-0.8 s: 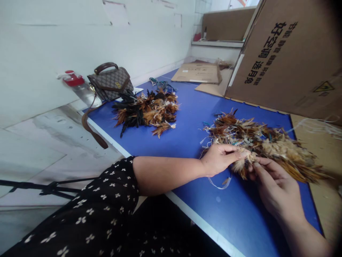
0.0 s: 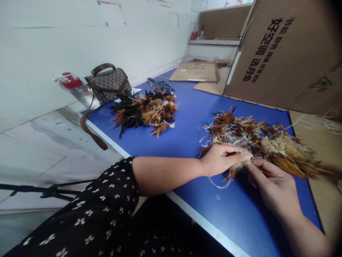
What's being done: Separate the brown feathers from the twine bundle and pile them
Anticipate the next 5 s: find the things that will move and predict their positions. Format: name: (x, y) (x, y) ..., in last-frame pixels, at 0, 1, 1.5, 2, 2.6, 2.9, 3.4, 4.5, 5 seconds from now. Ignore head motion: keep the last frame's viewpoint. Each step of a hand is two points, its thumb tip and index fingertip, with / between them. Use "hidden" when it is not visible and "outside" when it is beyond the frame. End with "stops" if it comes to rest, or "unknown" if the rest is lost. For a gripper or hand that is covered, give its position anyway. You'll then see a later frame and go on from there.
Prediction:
bunch of brown feathers: (238, 165) (236, 165) (234, 159) (233, 159) (239, 170) (237, 168) (237, 170) (236, 163) (235, 161)
left hand: (256, 162)/(252, 157) (255, 162)/(250, 160) (247, 148)/(241, 152) (249, 151)/(241, 155) (255, 164)/(251, 165) (255, 165)/(248, 162) (260, 164)/(251, 167) (252, 154)/(248, 156) (249, 149)/(246, 155)
right hand: (243, 164)/(246, 168) (246, 163)/(245, 174) (248, 163)/(244, 167) (255, 159)/(253, 159) (247, 165)/(245, 172) (251, 164)/(253, 166) (283, 156)/(283, 152) (256, 162)/(257, 164) (269, 157)/(268, 159)

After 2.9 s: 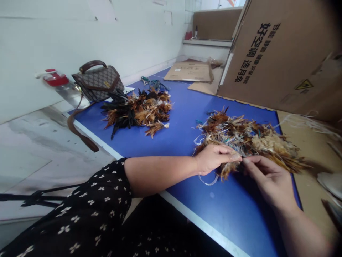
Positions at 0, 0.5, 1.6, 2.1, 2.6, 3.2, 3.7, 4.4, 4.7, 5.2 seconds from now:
bunch of brown feathers: (230, 166) (230, 168) (229, 161) (228, 159) (230, 167) (230, 167) (230, 168) (228, 167) (227, 172) (226, 173)
left hand: (246, 162)/(240, 160) (250, 162)/(243, 164) (244, 152)/(240, 154) (241, 148)/(238, 153) (249, 161)/(242, 163) (253, 163)/(242, 163) unknown
right hand: (243, 161)/(245, 164) (272, 153)/(272, 149) (248, 160)/(248, 161) (260, 155)/(258, 156) (247, 160)/(245, 157) (247, 159)/(250, 158) (245, 161)/(248, 163) (245, 161)/(244, 161) (242, 165)/(243, 166) (244, 164)/(242, 164)

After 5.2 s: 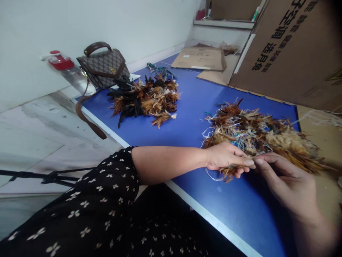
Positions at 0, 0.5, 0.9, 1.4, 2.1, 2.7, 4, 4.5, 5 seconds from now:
bunch of brown feathers: (235, 168) (236, 167) (233, 177) (238, 166) (233, 148) (235, 149) (235, 149) (234, 148) (238, 154)
left hand: (268, 167)/(250, 169) (263, 160)/(251, 165) (264, 187)/(255, 186) (267, 173)/(249, 173) (247, 140)/(245, 149) (253, 146)/(248, 154) (250, 144)/(244, 152) (249, 149)/(241, 155) (252, 153)/(244, 160)
right hand: (257, 161)/(253, 161) (253, 164)/(248, 154) (253, 175)/(245, 167) (253, 160)/(251, 165) (253, 152)/(255, 154) (253, 155)/(254, 159) (250, 158)/(251, 160) (246, 158)/(253, 151) (251, 157)/(251, 157)

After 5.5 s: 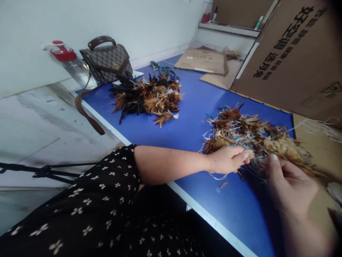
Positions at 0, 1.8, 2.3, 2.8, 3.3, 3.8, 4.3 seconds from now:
bunch of brown feathers: (238, 157) (234, 173) (233, 195) (238, 198) (232, 205) (240, 186) (240, 164)
small reddish-brown feather tuft: hidden hidden hidden hidden (220, 133) (271, 125) (257, 150)
left hand: (252, 154)/(246, 162) (262, 179)/(257, 184) (251, 211)/(255, 210) (230, 212)/(255, 211) (232, 222)/(250, 221) (254, 204)/(263, 196) (266, 159)/(255, 161)
right hand: (269, 156)/(265, 160) (255, 167)/(250, 169) (232, 153)/(230, 146) (282, 160)/(274, 169) (227, 151)/(222, 148) (266, 136)/(275, 135) (257, 158)/(263, 155)

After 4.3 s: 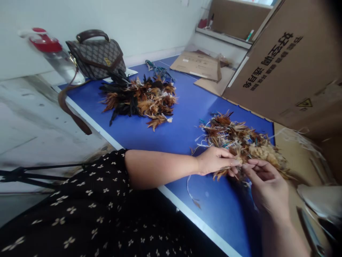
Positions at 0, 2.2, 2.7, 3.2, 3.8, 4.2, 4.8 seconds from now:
bunch of brown feathers: (227, 168) (226, 167) (229, 164) (225, 169) (226, 161) (224, 158) (226, 165)
left hand: (249, 166)/(240, 166) (244, 162)/(235, 165) (238, 163)/(233, 167) (241, 169)/(233, 170) (231, 160)/(233, 165) (234, 158)/(230, 163) (240, 160)/(234, 163)

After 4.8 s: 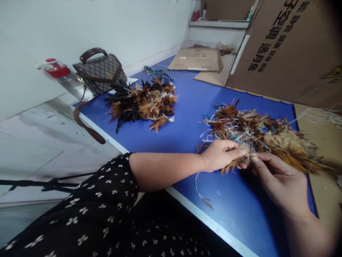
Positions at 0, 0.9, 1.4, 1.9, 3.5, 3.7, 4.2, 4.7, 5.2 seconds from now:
bunch of brown feathers: (238, 160) (237, 163) (236, 162) (244, 168) (236, 162) (236, 161) (235, 169) (233, 170) (235, 168)
left hand: (254, 152)/(247, 156) (257, 161)/(242, 165) (255, 157)/(246, 159) (263, 159)/(257, 163) (258, 158)/(248, 160) (257, 152)/(247, 154) (264, 166)/(247, 168) (256, 165)/(244, 171) (254, 163)/(246, 170)
right hand: (250, 157)/(248, 159) (248, 158)/(245, 156) (254, 156)/(250, 146) (246, 161)/(236, 166) unknown

